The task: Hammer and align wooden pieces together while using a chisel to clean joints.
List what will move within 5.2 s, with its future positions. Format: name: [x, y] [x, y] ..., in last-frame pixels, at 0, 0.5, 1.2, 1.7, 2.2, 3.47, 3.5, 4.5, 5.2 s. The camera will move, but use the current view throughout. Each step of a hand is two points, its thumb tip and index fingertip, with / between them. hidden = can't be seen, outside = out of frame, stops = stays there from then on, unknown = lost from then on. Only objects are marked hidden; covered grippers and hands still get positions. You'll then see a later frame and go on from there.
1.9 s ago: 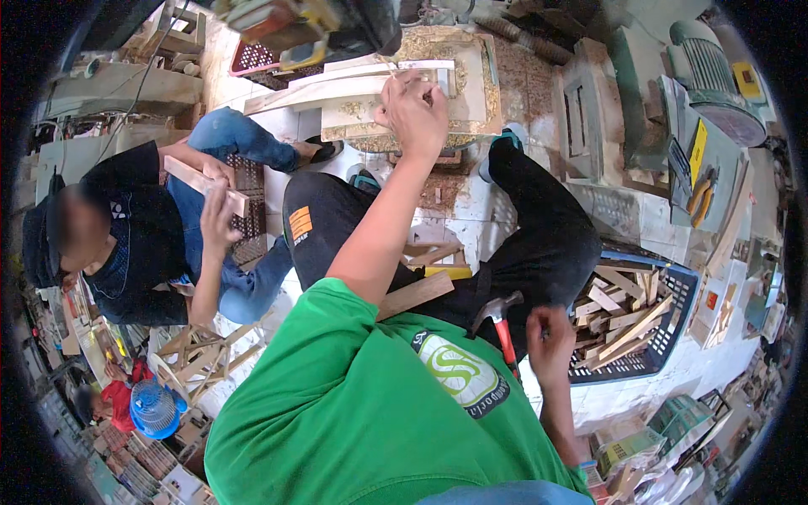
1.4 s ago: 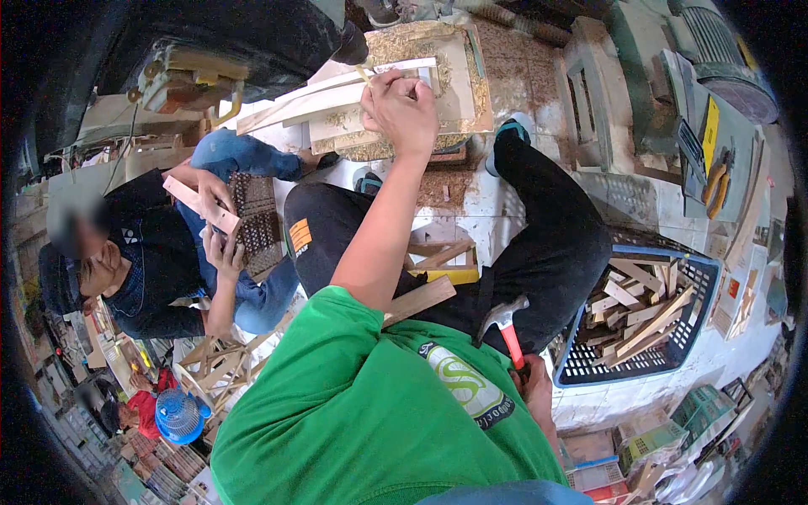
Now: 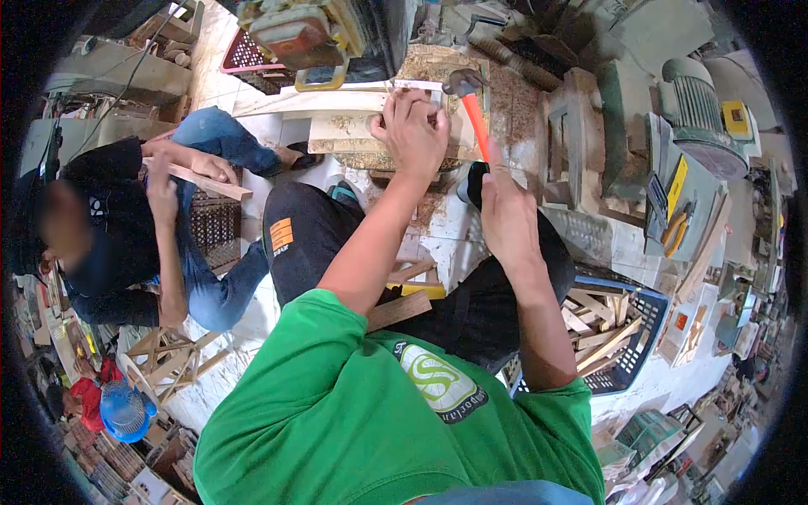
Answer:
orange-handled claw hammer: [477, 122] [478, 125] [460, 134] [464, 132] [498, 146] [478, 357] stops
left hand: [439, 116]/[433, 113] [432, 122]/[428, 121] [431, 123]/[428, 123] [432, 122]/[429, 121] [433, 126]/[432, 119] [404, 130]/[403, 130] [399, 130]/[397, 126] [449, 170]/[447, 173] [409, 150]/[414, 154]
right hand: [487, 187]/[494, 139] [483, 188]/[494, 142] [472, 188]/[481, 149] [479, 188]/[483, 145] [502, 209]/[515, 170] [481, 256]/[485, 235] [470, 251]/[473, 230] [450, 167]/[450, 170] [448, 200]/[445, 202]

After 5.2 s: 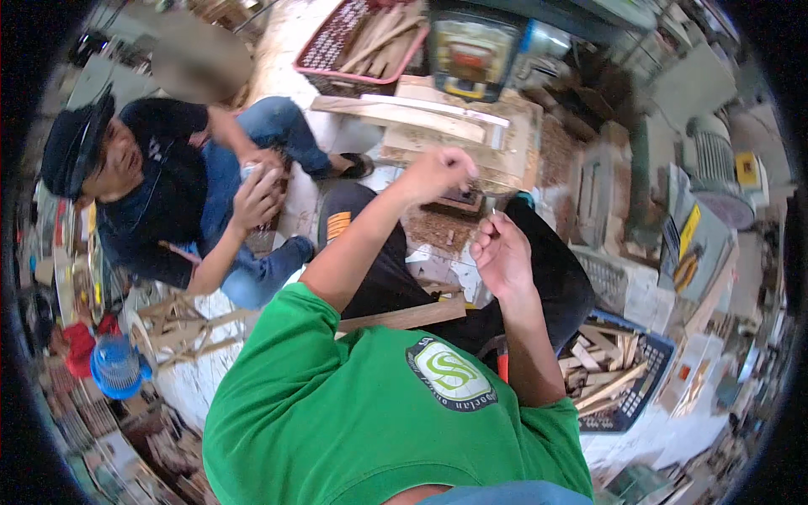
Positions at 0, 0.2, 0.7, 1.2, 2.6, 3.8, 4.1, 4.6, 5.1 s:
orange-handled claw hammer: [502, 365] [502, 365] [502, 365] [498, 372] [523, 350] [523, 351] [559, 294] [521, 153] [527, 154]
left hand: [469, 172]/[472, 176] [441, 142]/[439, 148] [507, 214]/[509, 217] [485, 131]/[483, 127] [479, 136]/[474, 137] [481, 134]/[477, 133] [487, 135]/[485, 136] [492, 136]/[490, 138] [496, 145]/[491, 140]
right hand: [499, 218]/[496, 220] [507, 213]/[504, 216] [513, 216]/[506, 217] [503, 387]/[516, 378] [515, 372]/[520, 366] [515, 374]/[519, 367] [540, 327]/[553, 300] [526, 197]/[534, 166] [524, 204]/[538, 172]

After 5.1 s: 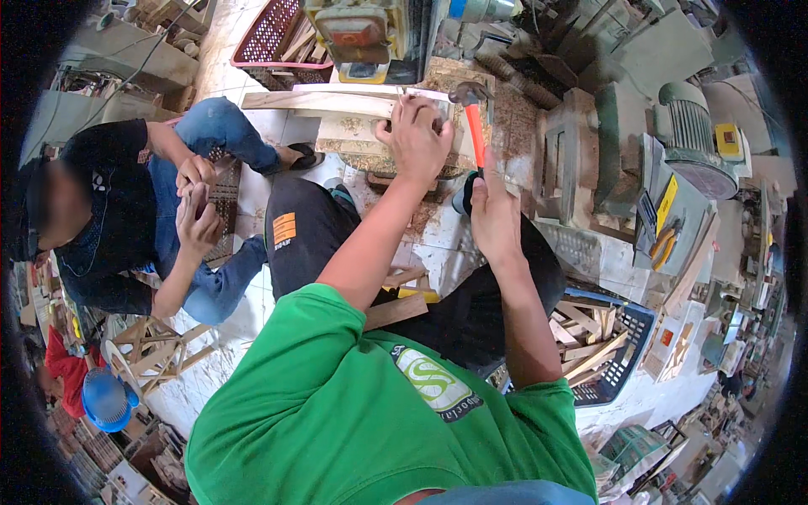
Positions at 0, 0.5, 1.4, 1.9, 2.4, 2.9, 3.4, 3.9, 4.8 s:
orange-handled claw hammer: [476, 131] [464, 139] [467, 131] [468, 131] [666, 206] [675, 218] [671, 238] stops
curved wooden slat: [336, 102] [335, 104] [335, 104] [335, 105] [342, 102] [337, 104] [368, 216] [706, 278] [695, 255]
curved wooden slat: [391, 312] [391, 312] [391, 312] [391, 312] [391, 312] [391, 312] [391, 312] [371, 318] [511, 248]
left hand: [445, 123]/[438, 117] [442, 128]/[436, 123] [443, 128]/[438, 124] [444, 128]/[437, 124] [443, 132]/[435, 117] [359, 117]/[362, 93] [409, 256]/[437, 230] [372, 326]/[386, 295] [561, 176]/[570, 172]
right hand: [479, 186]/[493, 149] [468, 187]/[480, 153] [470, 187]/[484, 148] [475, 182]/[484, 147] [642, 238]/[654, 226] [659, 233]/[669, 224] [447, 275]/[452, 238] [654, 314]/[671, 315] [438, 320]/[474, 269]

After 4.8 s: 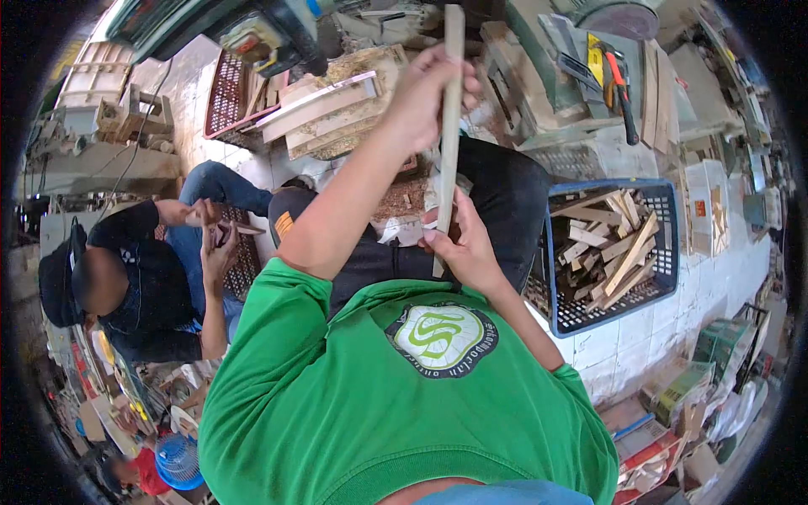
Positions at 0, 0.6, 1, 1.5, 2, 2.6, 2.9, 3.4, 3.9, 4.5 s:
curved wooden slat: [449, 139] [329, 161] [321, 161] [328, 224] [316, 248] [315, 251] [314, 247] [298, 215] [293, 185] [305, 128]
left hand: [455, 67]/[468, 64] [361, 164]/[368, 133] [354, 172]/[358, 143] [370, 231]/[378, 207] [348, 251]/[351, 226] [347, 253]/[350, 229] [342, 251]/[344, 227] [324, 223]/[322, 193] [318, 190]/[310, 164] [329, 140]/[330, 116]
right hand: [428, 235]/[444, 183] [398, 62]/[398, 49] [331, 72]/[339, 53] [366, 136]/[370, 111] [347, 122]/[346, 103] [329, 128]/[324, 111] [308, 150]/[300, 135] [372, 104]/[374, 91] [378, 119]/[380, 109] [372, 116]/[374, 98]

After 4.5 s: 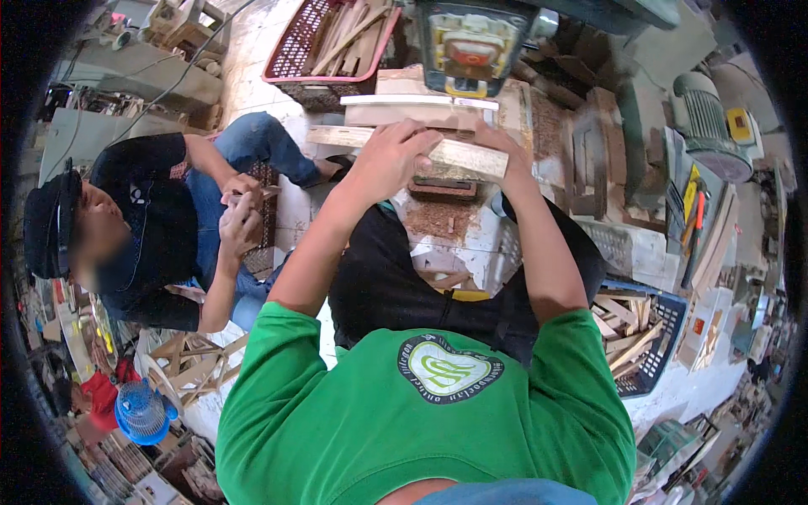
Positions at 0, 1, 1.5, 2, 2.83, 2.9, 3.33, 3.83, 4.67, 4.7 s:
curved wooden slat: [410, 145] [383, 111] [392, 111] [390, 113] [392, 111] [393, 111] [394, 109] [392, 111] [383, 127] [383, 124]
drill press feed lever: hidden hidden hidden hidden [573, 111] [569, 110] [552, 95] hidden hidden hidden
left hand: [424, 162]/[437, 137] [414, 122]/[418, 102] [419, 122]/[424, 102] [426, 123]/[426, 104] [426, 121]/[428, 102] [426, 121]/[428, 103] [429, 120]/[430, 102] [427, 121]/[429, 102] [424, 148]/[428, 128] [423, 141]/[425, 123]
right hand: [471, 149]/[478, 127] [492, 74]/[538, 32] [677, 105]/[664, 65] [598, 19]/[597, 5] [562, 146]/[576, 126] [556, 146]/[573, 126] [535, 120]/[553, 109] unknown

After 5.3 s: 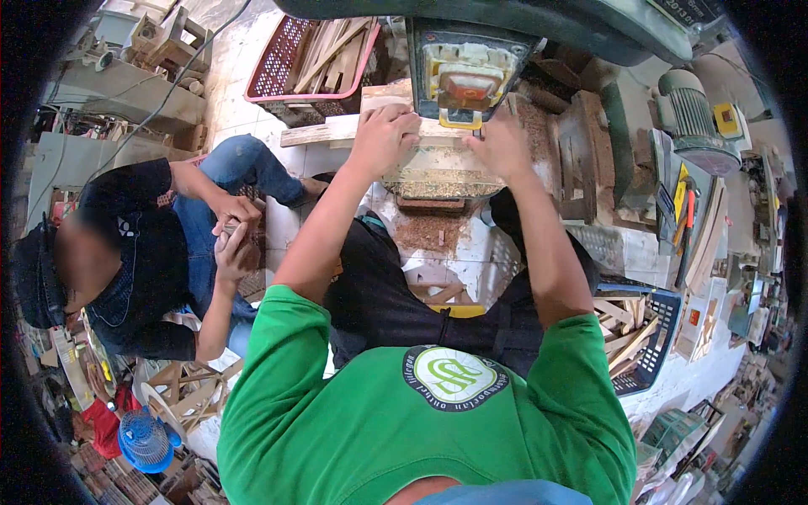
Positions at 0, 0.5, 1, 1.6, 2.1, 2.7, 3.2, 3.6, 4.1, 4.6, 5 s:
curved wooden slat: [379, 128] [375, 132] [378, 127] [377, 130] [373, 130] [375, 131] [374, 131] [378, 136] [398, 231] [382, 176] [372, 131]
drill press feed lever: hidden hidden [538, 104] [529, 85] [541, 119] [522, 76] [534, 107] hidden hidden hidden hidden
left hand: [411, 139]/[415, 122] [412, 140]/[413, 123] [412, 137]/[416, 118] [412, 141]/[415, 123] [411, 140]/[413, 122] [414, 140]/[416, 122] [409, 138]/[416, 119] [412, 154]/[417, 135] [438, 252]/[440, 229] [405, 192]/[413, 171] [395, 140]/[399, 121]
right hand: [474, 131]/[478, 116] [733, 64]/[705, 38] [516, 135]/[531, 127] [503, 101]/[523, 81] [524, 163]/[524, 159] [501, 94]/[516, 77] [515, 144]/[524, 137] [537, 181]/[531, 139] [469, 253]/[479, 239] [476, 199]/[478, 176] [464, 141]/[467, 122]

